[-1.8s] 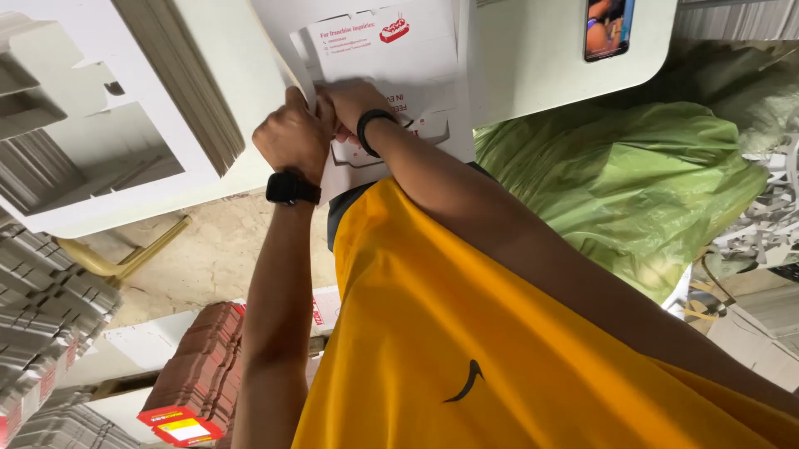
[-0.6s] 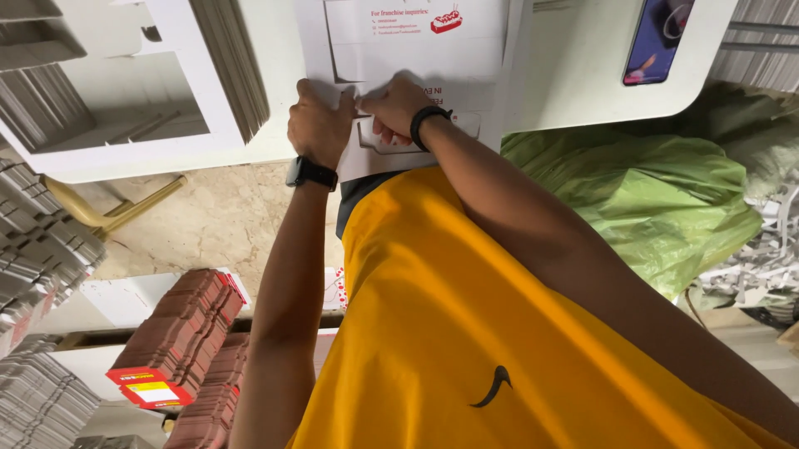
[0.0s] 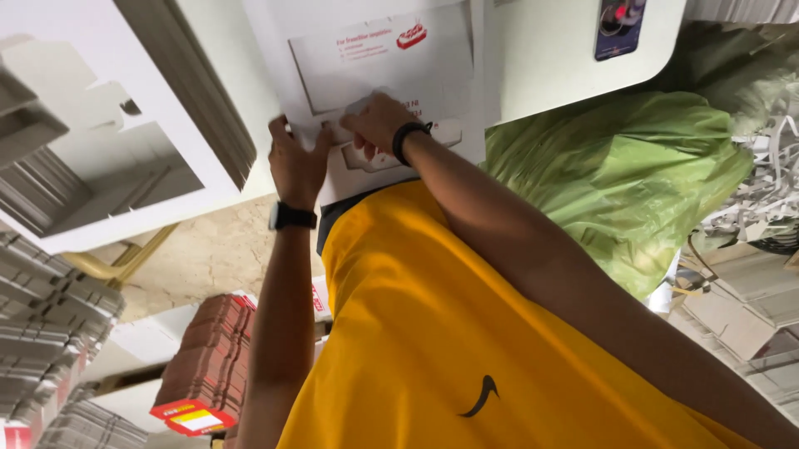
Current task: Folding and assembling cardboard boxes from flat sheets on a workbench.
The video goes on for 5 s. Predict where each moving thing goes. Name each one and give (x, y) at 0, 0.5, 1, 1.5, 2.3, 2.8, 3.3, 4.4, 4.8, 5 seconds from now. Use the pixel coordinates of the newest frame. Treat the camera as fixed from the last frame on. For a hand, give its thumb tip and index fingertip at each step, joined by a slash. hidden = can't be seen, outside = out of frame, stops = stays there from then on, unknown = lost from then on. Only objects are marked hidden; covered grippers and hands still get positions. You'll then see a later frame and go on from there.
large white die-cut cardboard sheets: (378, 72) (372, 56) (374, 58) (373, 67) (375, 54) (366, 44) (366, 38) (367, 41) (373, 45) (373, 48)
left hand: (329, 129)/(288, 118) (343, 151)/(311, 143) (350, 150)/(317, 150) (348, 149)/(312, 153) (314, 155)/(301, 145) (314, 151)/(296, 147) (358, 150)/(312, 150) (355, 149)/(313, 150) (352, 151)/(308, 145) (354, 148)/(307, 143)
right hand: (338, 124)/(357, 148) (362, 146)/(383, 165) (367, 153)/(373, 166) (357, 156)/(369, 164) (363, 145)/(374, 158) stops

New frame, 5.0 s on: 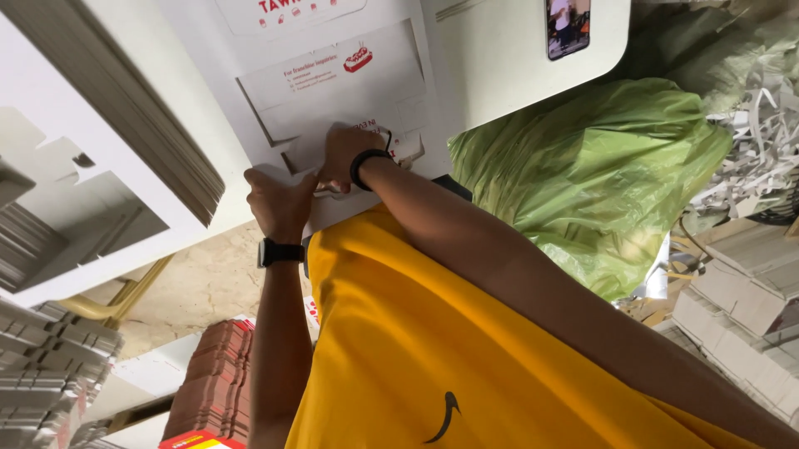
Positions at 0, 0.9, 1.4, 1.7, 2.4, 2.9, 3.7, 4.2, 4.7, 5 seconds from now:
large white die-cut cardboard sheets: (322, 81) (339, 97) (338, 113) stops
white Tawkoyaki printed box blanks: (341, 109) (350, 115) (348, 131) (346, 123) (347, 124) (354, 121) (349, 125) (353, 123) (346, 124) (347, 119)
left hand: (316, 179)/(269, 178) (293, 174)/(241, 176) (296, 157)/(270, 172) (296, 162)/(279, 166) (279, 122)/(257, 136) (290, 135)/(268, 162) (278, 128)/(270, 143) (293, 136)/(280, 155) (285, 127)/(262, 143) (297, 146)/(287, 155)
right hand: (323, 180)/(335, 188) (323, 178)/(335, 181) (300, 179)/(326, 193) (302, 166)/(326, 191) (304, 156)/(312, 166) (306, 152)/(319, 164) (304, 156)/(312, 161) (305, 154)/(319, 168) (284, 138)/(293, 141) (289, 135)/(305, 157)

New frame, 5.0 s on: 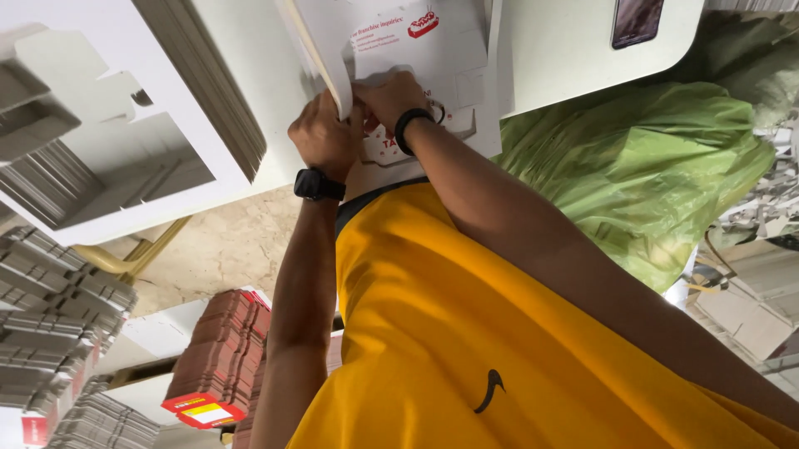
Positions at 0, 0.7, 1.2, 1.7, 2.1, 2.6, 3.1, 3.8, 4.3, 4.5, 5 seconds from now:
large white die-cut cardboard sheets: (399, 65) (388, 55) (383, 44) (380, 35) (382, 13) (343, 23) (378, 35) (376, 25) (367, 8) (367, 24) (383, 35)
white Tawkoyaki printed box blanks: (409, 77) (400, 80) (396, 70) (401, 62) (401, 63) (367, 90) (393, 65) (392, 57) (389, 65) (390, 69) (395, 64)
left hand: (349, 104)/(340, 111) (334, 133)/(291, 102) (346, 117)/(314, 112) (339, 119)/(311, 105) (339, 128)/(316, 119) (315, 130)/(283, 121) (327, 111)/(291, 105) (329, 111)/(295, 104) (334, 120)/(290, 105) (329, 122)/(283, 111) (333, 112)/(295, 107)
right hand: (348, 88)/(361, 113) (342, 128)/(373, 146) (343, 128)/(370, 142) (346, 118)/(364, 134) (360, 115)/(370, 136) (330, 140)/(348, 139) (333, 112)/(359, 127) (343, 101)/(362, 125) (348, 115)/(361, 126) (333, 120)/(355, 129) (337, 106)/(358, 125)

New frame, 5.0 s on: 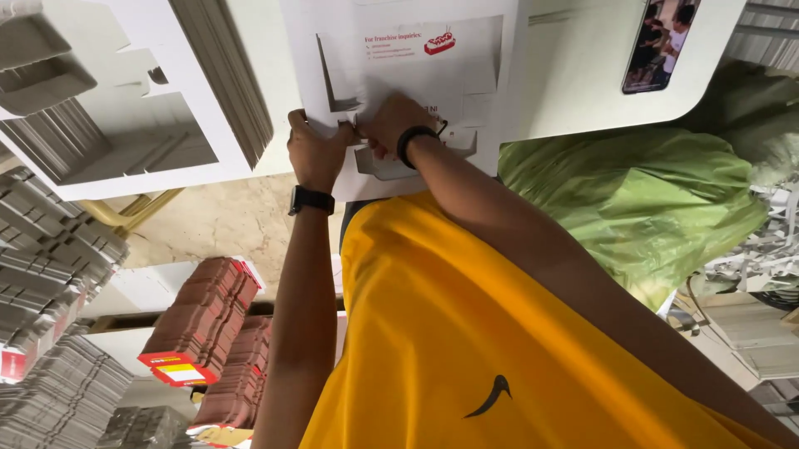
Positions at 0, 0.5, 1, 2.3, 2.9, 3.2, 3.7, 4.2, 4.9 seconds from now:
large white die-cut cardboard sheets: (406, 69) (401, 61) (401, 39) (401, 82) (399, 56) (402, 46) (399, 49) (405, 60) (407, 30)
white Tawkoyaki printed box blanks: (412, 100) (411, 95) (410, 92) (408, 96) (408, 85) (410, 83) (403, 85) (411, 91) (412, 85)
left hand: (348, 129)/(313, 118) (344, 129)/(318, 120) (350, 130)/(321, 124) (350, 123)/(314, 114) (458, 146)/(483, 55) (440, 137)/(471, 42) (459, 146)/(459, 46) (466, 149)/(465, 46) (471, 146)/(467, 42)
right hand: (352, 129)/(369, 150) (352, 130)/(370, 148) (364, 125)/(374, 147) (501, 126)/(504, 148) (499, 144)/(483, 145) (495, 148)/(486, 162) (464, 140)/(474, 164) (466, 143)/(474, 149) (480, 125)/(495, 123)

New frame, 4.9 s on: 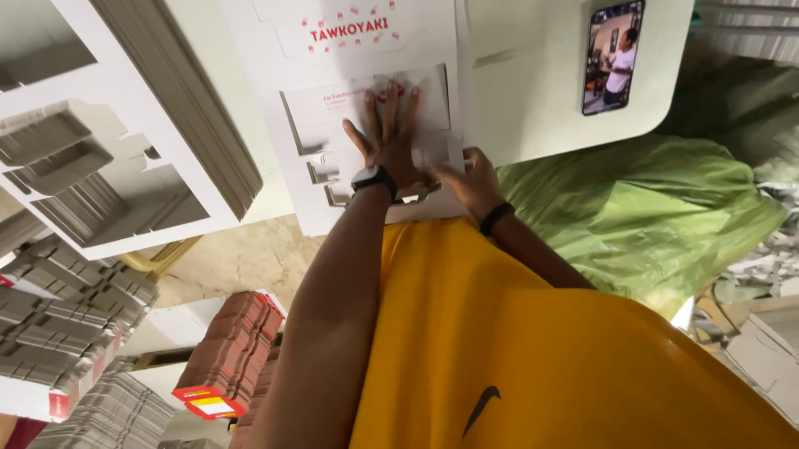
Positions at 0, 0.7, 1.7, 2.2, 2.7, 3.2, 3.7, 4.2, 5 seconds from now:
large white die-cut cardboard sheets: (356, 90) (347, 99) (348, 100) (349, 100) (348, 96) (348, 97) (346, 98) (346, 94) (334, 85)
white Tawkoyaki printed box blanks: (370, 135) (356, 138) (355, 139) (355, 138) (353, 137) (351, 136) (348, 139) (346, 140) (344, 123)
left hand: (431, 184)/(412, 94) (427, 121)/(337, 71) (429, 117)/(337, 68) (431, 164)/(376, 82) (432, 160)/(371, 81) (427, 156)/(372, 79) (421, 156)/(371, 78) (423, 153)/(370, 79) (417, 134)/(364, 75)
right hand: (433, 165)/(453, 160) (420, 142)/(443, 165) (423, 143)/(447, 165) (421, 138)/(438, 159) (415, 142)/(437, 158) (420, 141)/(442, 163) (423, 145)/(445, 166) (422, 147)/(443, 168) (409, 122)/(418, 155)

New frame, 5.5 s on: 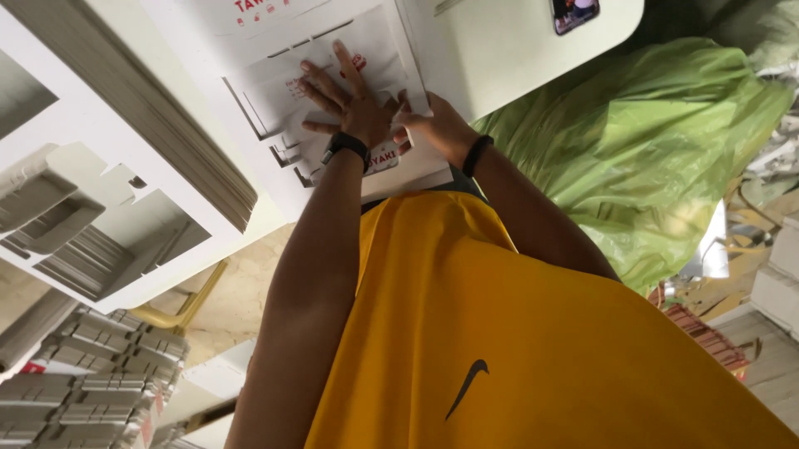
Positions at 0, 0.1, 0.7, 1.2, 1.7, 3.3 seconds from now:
large white die-cut cardboard sheets: (312, 72) (313, 76) (311, 95) (318, 105) (312, 90) (304, 22)
white Tawkoyaki printed box blanks: (331, 102) (330, 101) (331, 132) (339, 109) (386, 147) outside
left hand: (402, 93)/(329, 48) (391, 99)/(331, 48) (378, 189)/(379, 164) (390, 176)/(372, 156) (364, 149)/(348, 129) (411, 181)/(410, 171)
right hand: (393, 115)/(400, 115) (395, 113)/(402, 112) (420, 90)/(406, 102) (411, 155)/(414, 159) (423, 158)/(434, 139) outside

